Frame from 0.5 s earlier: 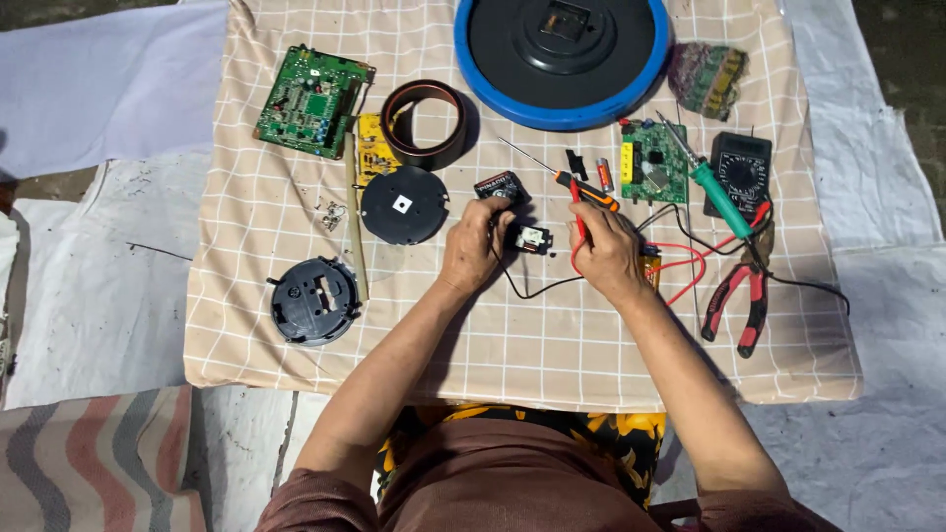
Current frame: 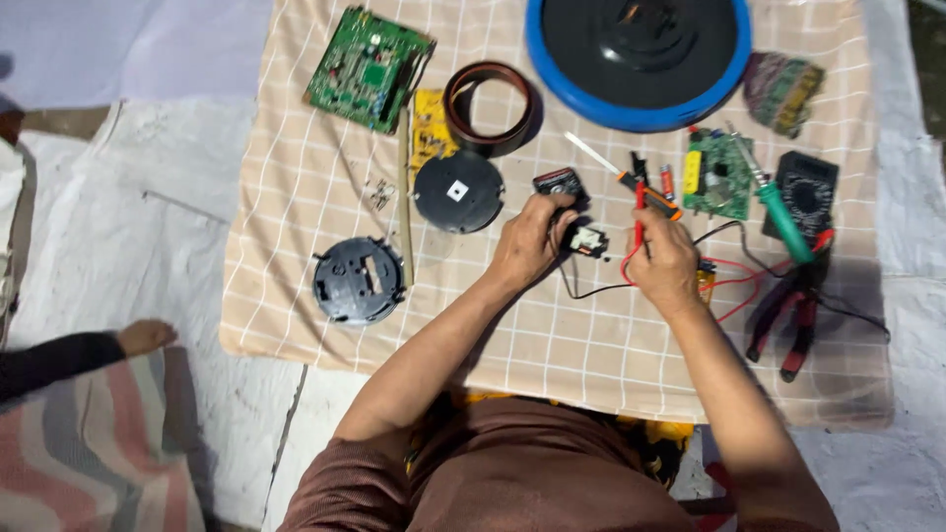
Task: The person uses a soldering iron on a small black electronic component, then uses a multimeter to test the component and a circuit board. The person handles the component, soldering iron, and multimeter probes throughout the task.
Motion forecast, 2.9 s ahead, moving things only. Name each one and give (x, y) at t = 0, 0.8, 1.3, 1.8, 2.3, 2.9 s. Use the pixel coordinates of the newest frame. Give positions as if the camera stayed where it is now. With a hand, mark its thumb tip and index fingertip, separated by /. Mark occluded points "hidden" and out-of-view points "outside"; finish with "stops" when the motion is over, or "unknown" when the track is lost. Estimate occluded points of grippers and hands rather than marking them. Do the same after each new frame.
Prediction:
red multimeter probe: (639, 217) (633, 235) (639, 236) (642, 265) stops
black multimeter probe: (554, 226) (599, 226) (625, 239) (631, 249) (622, 257) (622, 257)
orange and black screwdriver: (636, 185) (636, 185) (636, 185) (639, 186) (668, 194) (622, 292)
left hand: (575, 214)/(573, 198) (600, 240)/(612, 224) (621, 259)/(639, 247) (623, 270)/(642, 256) (586, 264)/(587, 252) (601, 268)/(602, 258)
right hand: (635, 227)/(635, 210) (651, 251)/(631, 234) (656, 248)/(635, 237) (660, 219)/(670, 197) (690, 231)/(704, 209) (631, 309)/(638, 293)

